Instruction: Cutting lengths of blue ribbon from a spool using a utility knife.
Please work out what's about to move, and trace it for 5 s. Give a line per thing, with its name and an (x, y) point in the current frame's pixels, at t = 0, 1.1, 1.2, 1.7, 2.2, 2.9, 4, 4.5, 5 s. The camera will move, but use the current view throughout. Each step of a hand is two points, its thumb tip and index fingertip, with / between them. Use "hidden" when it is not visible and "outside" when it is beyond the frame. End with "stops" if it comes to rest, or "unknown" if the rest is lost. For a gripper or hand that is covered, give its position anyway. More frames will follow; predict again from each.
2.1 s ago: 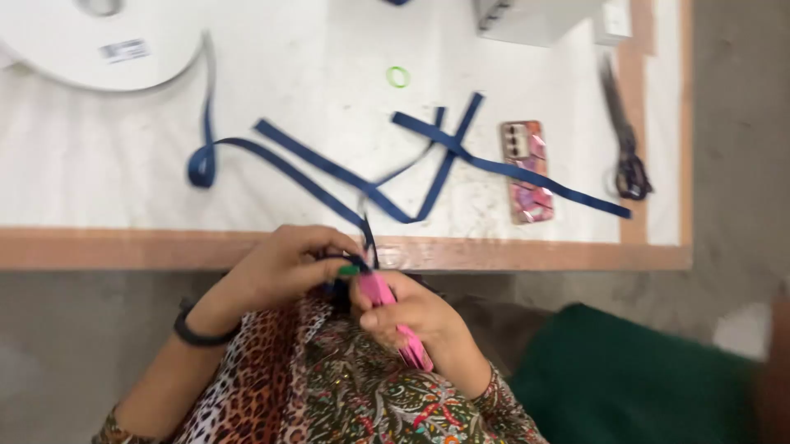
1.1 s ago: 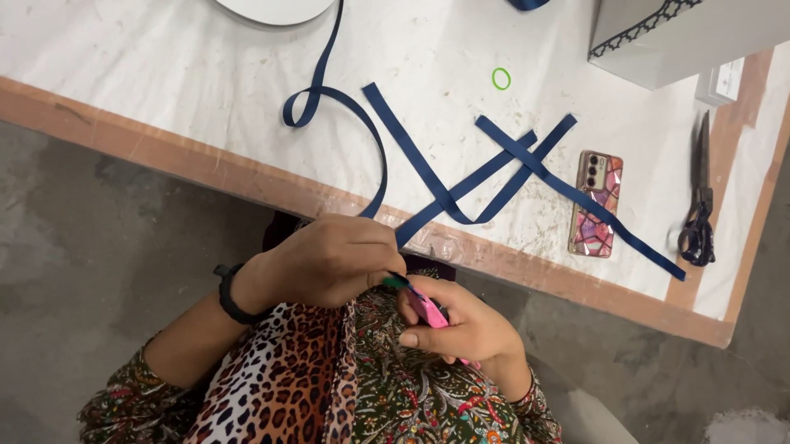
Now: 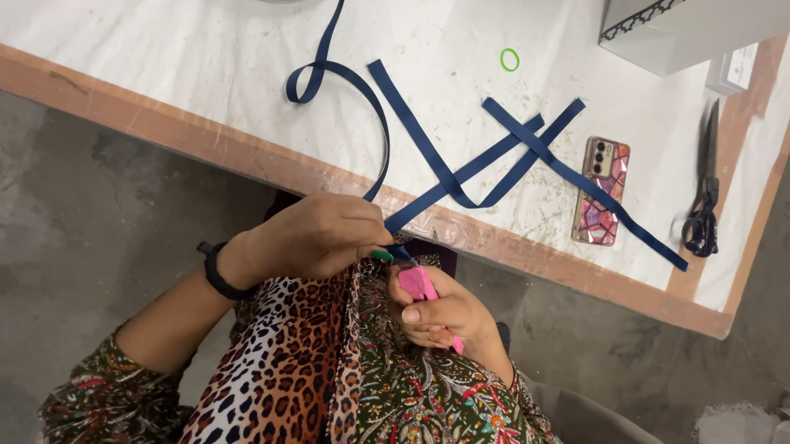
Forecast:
pink utility knife: (427, 298) (471, 310) (459, 312) (463, 308) (477, 275) (474, 275) (459, 281) (445, 280) (437, 277)
long blue spool ribbon: (369, 94) (353, 95) (355, 94) (358, 97) (361, 98) stops
blue ribbon strip: (447, 186) (428, 180) (426, 179) stops
left hand: (381, 251)/(383, 243) (391, 249)/(390, 239) (398, 255)/(398, 245) (396, 265)/(405, 248) (403, 258)/(412, 243) (403, 259)/(409, 243) (404, 272)/(411, 257) (394, 263)/(400, 252) (386, 263)/(395, 251)
right hand: (409, 316)/(415, 304) (450, 330)/(461, 312) (438, 336)/(445, 318) (455, 338)/(444, 292) (465, 278)/(462, 249) (461, 281)/(459, 251) (446, 288)/(446, 263) (437, 283)/(441, 261) (434, 275)/(435, 257)

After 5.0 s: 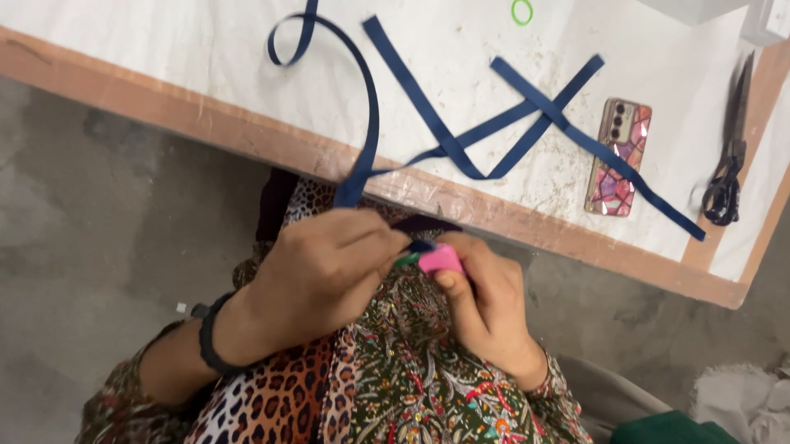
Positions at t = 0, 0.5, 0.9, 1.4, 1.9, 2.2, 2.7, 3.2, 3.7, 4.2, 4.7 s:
pink utility knife: (444, 263) (682, 294) (484, 279) (471, 276) (469, 272) (486, 267) (465, 272) (466, 273) (459, 272) (462, 274) (456, 261)
blue ribbon strip: (428, 153) (404, 173) (418, 165) (415, 167) (415, 165) (417, 168) (417, 165) (416, 166) (415, 165) (423, 162) (426, 162)
left hand: (389, 251)/(398, 239) (310, 234)/(319, 220) (392, 251)/(403, 239) (388, 254)/(402, 243) (386, 255)/(401, 242) (377, 233)/(386, 219) (385, 250)/(394, 236) (382, 257)/(392, 240) (380, 255)/(392, 239) (402, 236)/(405, 227) (413, 232)/(431, 223)
right hand: (440, 261)/(441, 241) (748, 293)/(692, 278) (474, 286)/(475, 262) (462, 286)/(468, 261) (464, 283)/(469, 256) (474, 277)/(479, 239) (462, 286)/(459, 240) (464, 286)/(460, 240) (461, 288)/(452, 242) (462, 290)/(455, 244) (454, 275)/(448, 230)

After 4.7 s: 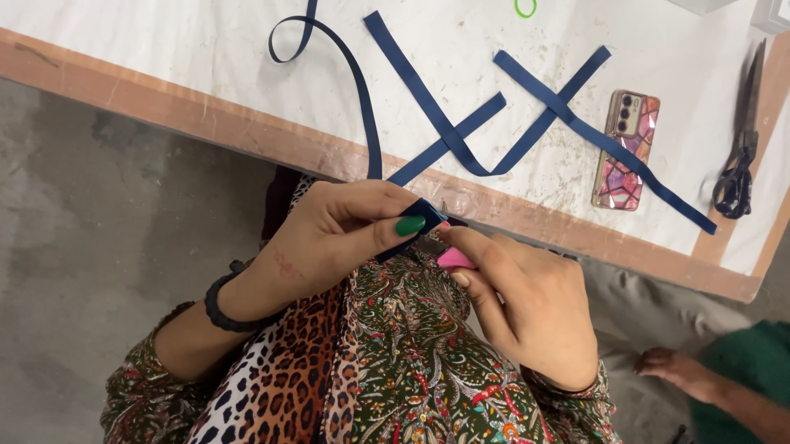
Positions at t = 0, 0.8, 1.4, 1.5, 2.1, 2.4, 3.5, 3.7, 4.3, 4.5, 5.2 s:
pink utility knife: (458, 259) (457, 255) (468, 251) (466, 252) (457, 262) (457, 267) (631, 272) (512, 246) (517, 261) (533, 256) (536, 246)
long blue spool ribbon: (357, 69) (356, 71) (354, 70) (354, 71) (356, 69) (356, 59) (333, 54) (340, 61) (345, 60) (343, 62) (355, 72)
left hand: (414, 230)/(432, 221) (409, 229)/(424, 217) (412, 239)/(426, 224) (411, 252)/(422, 239) (393, 258)/(402, 249) (382, 263)/(396, 253) (370, 208)/(382, 204) (424, 236)/(430, 224) (415, 239)/(424, 222) (423, 247)/(428, 232) (362, 230)/(380, 220)
right hand: (457, 273)/(450, 227) (457, 267)/(451, 225) (462, 263)/(465, 224) (459, 264)/(464, 227) (451, 276)/(455, 237) (455, 275)/(453, 248) (670, 247)/(667, 233) (520, 249)/(512, 227) (508, 269)/(506, 239) (506, 269)/(518, 227) (522, 234)/(534, 201)

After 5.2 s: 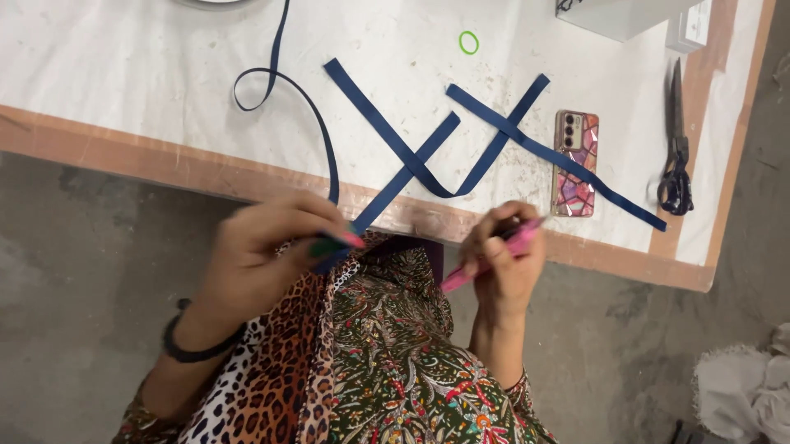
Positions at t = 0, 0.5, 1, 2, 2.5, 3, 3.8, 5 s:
pink utility knife: (496, 253) (492, 148) (500, 161) (493, 163) stops
long blue spool ribbon: (316, 113) (305, 129) (240, 114) (274, 144) (271, 143) (272, 141) (278, 143) (260, 134)
blue ribbon strip: (391, 190) (368, 192) (366, 184) (360, 210) (349, 207) (350, 203) (346, 205) (300, 213)
left hand: (333, 249)/(349, 240) outside (334, 225)/(334, 191) (422, 269)/(432, 207) (421, 280)/(419, 231) (413, 277)/(410, 233) (417, 275)/(414, 229) (427, 290)/(427, 253)
right hand: (482, 243)/(490, 213) (477, 152)/(502, 134) (453, 155)/(462, 136) (457, 252)/(444, 243) (468, 264)/(450, 264) (486, 265)/(443, 250) (437, 273)/(436, 260) (468, 293)/(463, 279)

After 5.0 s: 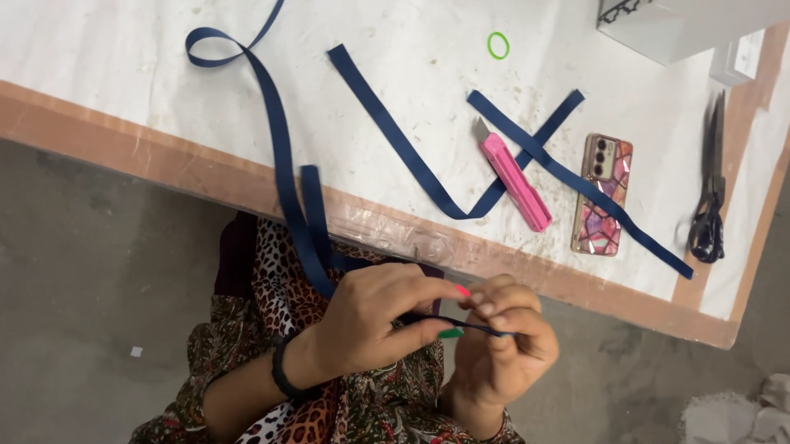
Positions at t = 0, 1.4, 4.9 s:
long blue spool ribbon: (279, 136) (354, 177) (363, 219)
blue ribbon strip: (317, 228) (573, 348) (501, 328)
left hand: (450, 326)/(454, 286) (419, 339)/(420, 320) (359, 229)/(366, 236)
right hand: (496, 335)/(490, 318) outside/(783, 386) (641, 434)/(627, 423)

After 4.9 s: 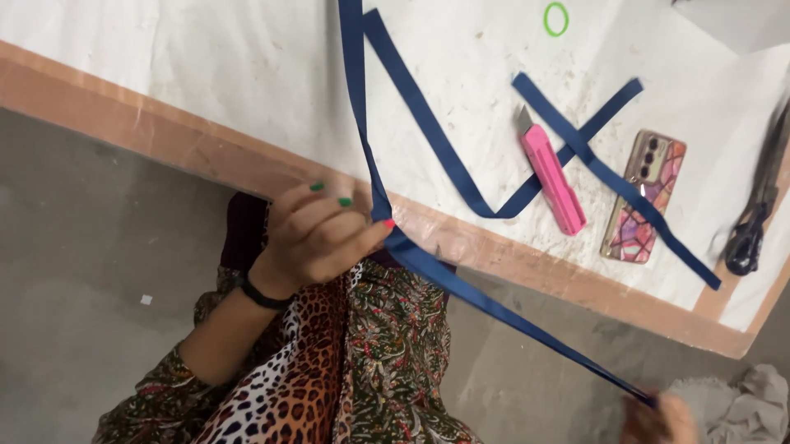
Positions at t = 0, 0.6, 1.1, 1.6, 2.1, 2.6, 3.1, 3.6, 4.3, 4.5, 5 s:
long blue spool ribbon: (377, 185) (373, 206) (376, 210) (380, 214) (434, 207) (450, 192) (440, 184) (420, 182) (381, 194) (248, 176) (324, 313)
left hand: (376, 211)/(385, 221) (378, 265)/(394, 270) (389, 283)/(389, 277) (390, 284)/(389, 284) (361, 277)/(373, 258) (442, 268)/(456, 228) (439, 254)/(450, 224) (429, 245)/(442, 226) (383, 266)/(404, 254) (253, 225)/(307, 214) (199, 227)/(253, 229)
right hand: (629, 424)/(617, 411) (431, 262)/(417, 251) (400, 261)/(370, 260) (403, 269)/(383, 271) (433, 247)/(446, 251) (464, 227)/(479, 235) (453, 227)/(466, 233) (450, 246)/(455, 229) (457, 308)/(408, 216) (402, 359)/(369, 321) (548, 303)/(551, 287)

